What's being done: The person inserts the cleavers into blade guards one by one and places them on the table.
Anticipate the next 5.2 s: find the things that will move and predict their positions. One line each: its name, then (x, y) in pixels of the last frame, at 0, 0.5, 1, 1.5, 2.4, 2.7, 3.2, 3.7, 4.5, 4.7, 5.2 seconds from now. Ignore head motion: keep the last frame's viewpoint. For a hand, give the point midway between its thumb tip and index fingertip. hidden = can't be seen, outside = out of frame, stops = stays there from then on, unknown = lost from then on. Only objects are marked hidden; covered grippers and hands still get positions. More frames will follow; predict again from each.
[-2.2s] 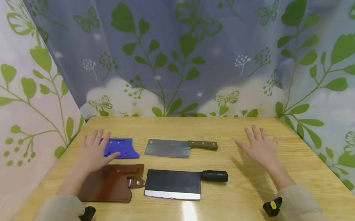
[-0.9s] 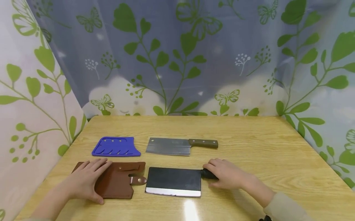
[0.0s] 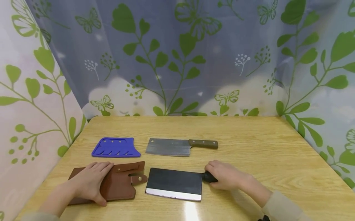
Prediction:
black cleaver with black handle: (184, 183) (185, 181) (187, 180) (193, 170) (192, 170) (191, 171) (188, 171) (187, 171) (191, 164) (193, 162) (195, 161)
brown leather sheath: (109, 182) (110, 181) (111, 178) (121, 171) (127, 171) (128, 171) (134, 171) (140, 171) (147, 171) (148, 171) (150, 170)
left hand: (114, 179) (116, 178) (119, 174) (128, 169) (135, 168) (137, 169) unknown
right hand: (206, 175) (207, 171) (209, 170) (215, 161) (215, 160) (215, 161) (209, 161) (203, 161) (197, 158) stops

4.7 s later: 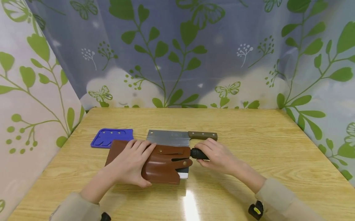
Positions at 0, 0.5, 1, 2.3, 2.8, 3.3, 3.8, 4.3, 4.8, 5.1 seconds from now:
black cleaver with black handle: (192, 154) (194, 153) (192, 151) (195, 152) (186, 161) (179, 163) stops
brown leather sheath: (148, 163) (149, 162) (145, 161) (151, 162) (144, 169) (140, 171) stops
blue plastic blade guard: (114, 137) (114, 137) (114, 137) (114, 137) (114, 137) (114, 137) (114, 137) (114, 137) (119, 139) (121, 140)
left hand: (156, 161) (157, 160) (154, 159) (159, 160) (152, 167) (148, 168) (146, 161) (124, 138) (127, 137) (128, 138)
right hand: (195, 151) (195, 151) (198, 150) (192, 149) (185, 158) (179, 160) (183, 156) (202, 136) stops

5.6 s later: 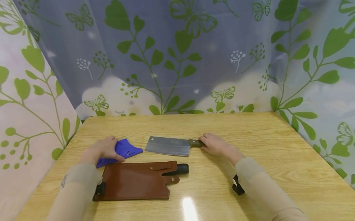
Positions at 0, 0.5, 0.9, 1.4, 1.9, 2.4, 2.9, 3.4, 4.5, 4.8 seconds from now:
steel cleaver with wooden handle: (178, 146) (181, 144) (185, 140) (189, 134) (189, 134) (190, 133) (189, 133) (188, 134) (188, 141) (190, 144)
blue plastic blade guard: (120, 151) (121, 150) (118, 146) (130, 145) (139, 148) stops
left hand: (125, 148) (124, 148) (122, 142) (134, 143) (143, 146) stops
right hand: (199, 143) (202, 140) (207, 136) (214, 132) (214, 133) (214, 133) (214, 132) (213, 134) (212, 136) (213, 137)

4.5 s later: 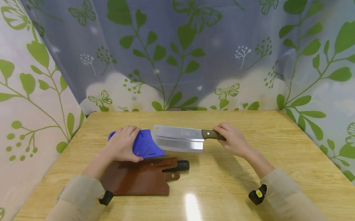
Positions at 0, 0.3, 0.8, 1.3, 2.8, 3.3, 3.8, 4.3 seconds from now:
steel cleaver with wooden handle: (189, 139) (191, 142) (188, 145) (186, 146) (180, 142) (179, 139) (172, 136) (160, 135)
blue plastic blade guard: (138, 144) (138, 144) (141, 147) (144, 147) (156, 146) (160, 146) (152, 140) (144, 140)
left hand: (144, 142) (144, 142) (146, 145) (150, 145) (162, 145) (164, 145) (157, 138) (148, 137)
right hand: (213, 134) (215, 135) (211, 139) (210, 138) (200, 134) (195, 136) (191, 133) (179, 133)

